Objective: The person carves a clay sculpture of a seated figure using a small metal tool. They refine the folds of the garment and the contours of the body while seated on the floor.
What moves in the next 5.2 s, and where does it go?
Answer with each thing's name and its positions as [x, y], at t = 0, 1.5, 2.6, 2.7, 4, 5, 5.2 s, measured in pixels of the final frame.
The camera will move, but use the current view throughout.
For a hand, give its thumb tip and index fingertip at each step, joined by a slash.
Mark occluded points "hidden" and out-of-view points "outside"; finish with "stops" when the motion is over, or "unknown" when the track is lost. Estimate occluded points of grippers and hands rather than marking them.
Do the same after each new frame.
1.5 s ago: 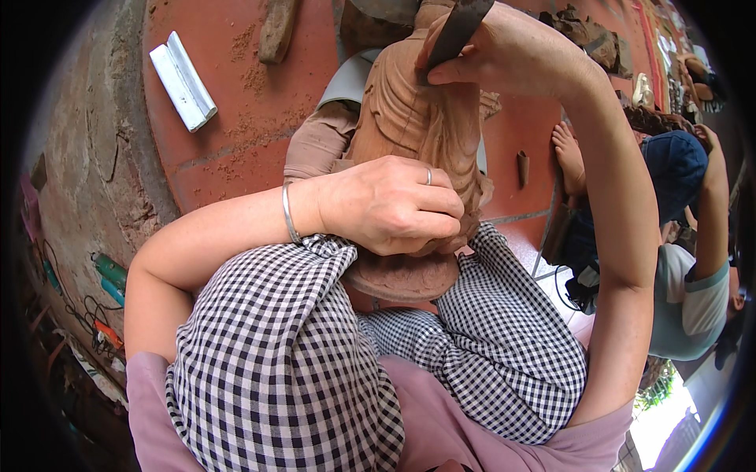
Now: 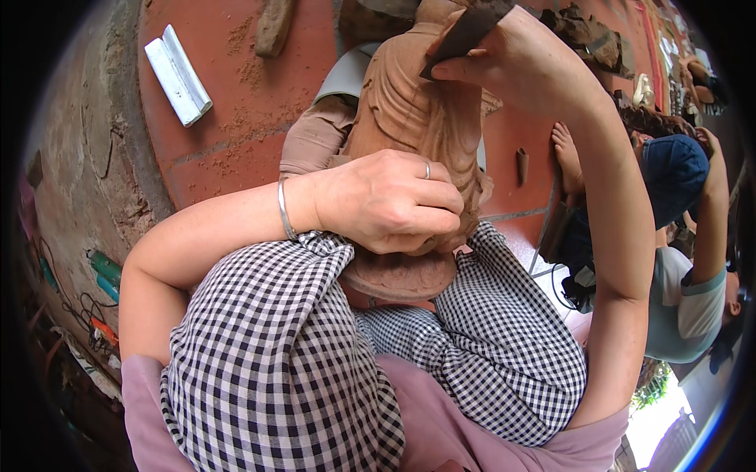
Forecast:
flat pointed metal carving blade: [470, 29] [478, 32] [564, 143] [565, 144] [455, 233] [428, 218] [436, 209]
left hand: [423, 226]/[448, 222] [423, 227]/[447, 220] [418, 142]/[454, 100] [422, 164]/[452, 135] [446, 243]/[470, 244] [419, 214]/[445, 203] [428, 211]/[454, 201]
right hand: [442, 71]/[442, 53] [437, 73]/[434, 48] [516, 110]/[522, 104] [515, 111]/[521, 106] [455, 195]/[465, 186] [442, 197]/[452, 165] [447, 191]/[454, 162]

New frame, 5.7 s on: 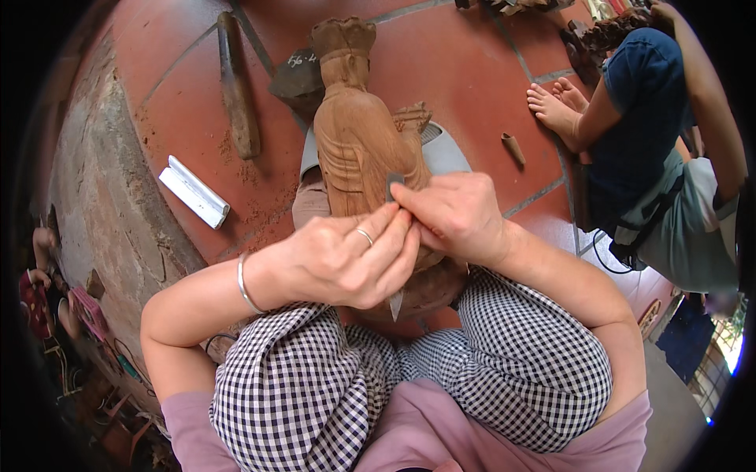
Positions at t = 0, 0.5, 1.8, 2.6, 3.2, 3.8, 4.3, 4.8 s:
flat pointed metal carving blade: [396, 244] [377, 237] [425, 254] [429, 232] [425, 234] [419, 231] [414, 241] [411, 223]
left hand: [387, 238]/[405, 223] [370, 230]/[386, 218] [418, 252]/[436, 238] [430, 250]/[451, 236] [424, 254]/[444, 236] [418, 246]/[444, 225] [420, 259]/[440, 240] [414, 240]/[438, 221]
right hand: [410, 214]/[400, 185] [399, 206]/[386, 177] [430, 221]/[418, 198] [429, 209]/[420, 183] [424, 209]/[415, 187] [418, 204]/[415, 182] [420, 211]/[413, 190] [419, 195]/[414, 174]

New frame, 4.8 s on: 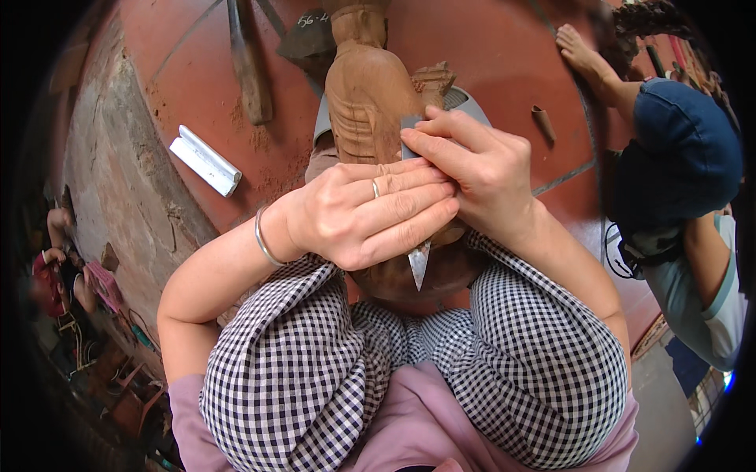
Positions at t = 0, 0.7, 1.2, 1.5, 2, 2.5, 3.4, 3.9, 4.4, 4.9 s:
flat pointed metal carving blade: [416, 201] [436, 219] [468, 211] [474, 207] [480, 193] [484, 192] [458, 218] [453, 207] [467, 216] [481, 209]
left hand: [418, 220]/[444, 200] [438, 240]/[466, 222] [466, 234]/[499, 217] [467, 227]/[498, 211] [474, 217]/[505, 201] [477, 215]/[514, 196] [452, 237]/[477, 227] [448, 232]/[473, 220] [460, 238]/[482, 227] [449, 239]/[472, 225]
right hand: [426, 170]/[421, 146] [434, 183]/[426, 159] [450, 189]/[440, 160] [452, 185]/[441, 157] [458, 175]/[443, 152] [459, 175]/[444, 147] [443, 195]/[433, 166] [439, 187]/[433, 154] [450, 194]/[439, 162] [462, 189]/[461, 165]

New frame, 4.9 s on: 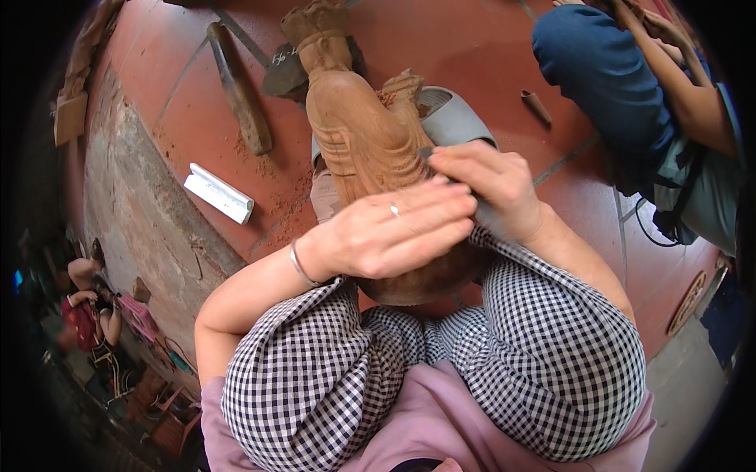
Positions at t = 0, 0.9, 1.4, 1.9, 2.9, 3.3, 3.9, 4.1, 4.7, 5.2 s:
carved brown seated figure statue: [374, 151] [374, 151] [374, 151] [374, 151] [374, 151] [387, 157] [386, 160] [381, 171] [391, 181] [395, 176]
flat pointed metal carving blade: [470, 198] [495, 176] [515, 155] [524, 157] [545, 164] [515, 170] [515, 187] [515, 202] [500, 224] [473, 136]
left hand: [441, 233]/[458, 215] [355, 179]/[357, 165] [350, 169]/[326, 137] [333, 161]/[337, 150] [347, 187]/[339, 151] [342, 196]/[341, 184] [334, 187]/[350, 189] [345, 183]/[362, 189] [358, 171]/[375, 183] [375, 144]/[352, 99]
right hand: [449, 182]/[441, 158] [448, 162]/[454, 151] [471, 144]/[471, 139] [481, 144]/[482, 139] [506, 135]/[500, 139] [491, 146]/[483, 145] [476, 170]/[464, 172] [468, 194]/[459, 191] [459, 222]/[483, 231] [432, 143]/[451, 173]

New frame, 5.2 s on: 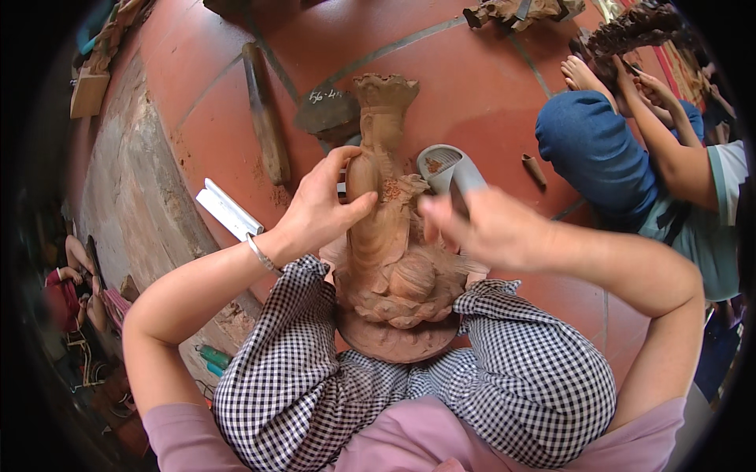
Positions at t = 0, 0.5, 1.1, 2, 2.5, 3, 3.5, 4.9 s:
flat pointed metal carving blade: [458, 201] [425, 125] [424, 145] [427, 161] [424, 145] [389, 141] [408, 152] [425, 173]
left hand: [375, 197]/[360, 152] [356, 153]/[365, 150] [382, 201]/[377, 192] [373, 194]/[370, 186] [366, 195]/[361, 187] [360, 200]/[356, 192] [363, 209]/[358, 199] [364, 205]/[359, 198]
right hand: [422, 204]/[437, 230] [398, 145]/[389, 140] [406, 186]/[407, 174] [398, 189]/[395, 178] [386, 186]/[378, 172] [371, 186]/[357, 172] [376, 194]/[362, 183] [390, 201]/[384, 189]

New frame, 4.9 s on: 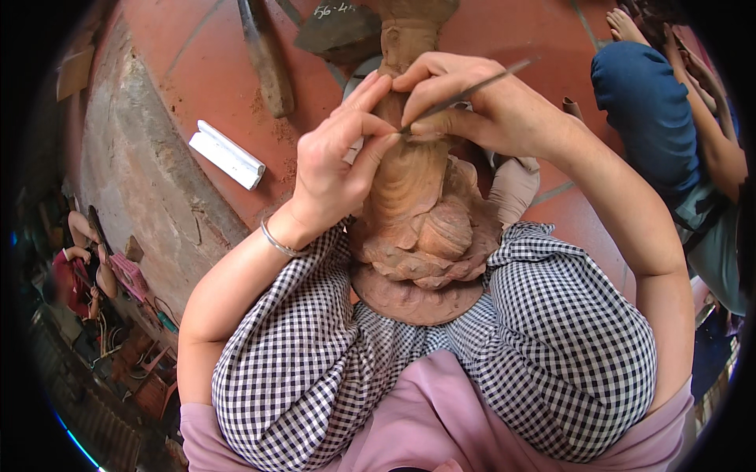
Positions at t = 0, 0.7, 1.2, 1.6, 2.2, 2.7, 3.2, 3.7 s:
flat pointed metal carving blade: [467, 94] [469, 96] [466, 49] [470, 37] [506, 61] [435, 44] [465, 27] [469, 69]
left hand: [388, 129]/[383, 120] [397, 133]/[389, 122] [390, 103]/[381, 95] [372, 74]/[373, 73] [353, 67]/[367, 63] [383, 105]/[381, 92] [388, 72]/[383, 66] [399, 114]/[393, 108]
right hand: [422, 125]/[416, 110] [425, 128]/[417, 116] [417, 97]/[410, 87] [419, 61]/[413, 62] [441, 71]/[445, 72] [395, 89]/[398, 73] [427, 53]/[424, 50] [450, 96]/[432, 84]

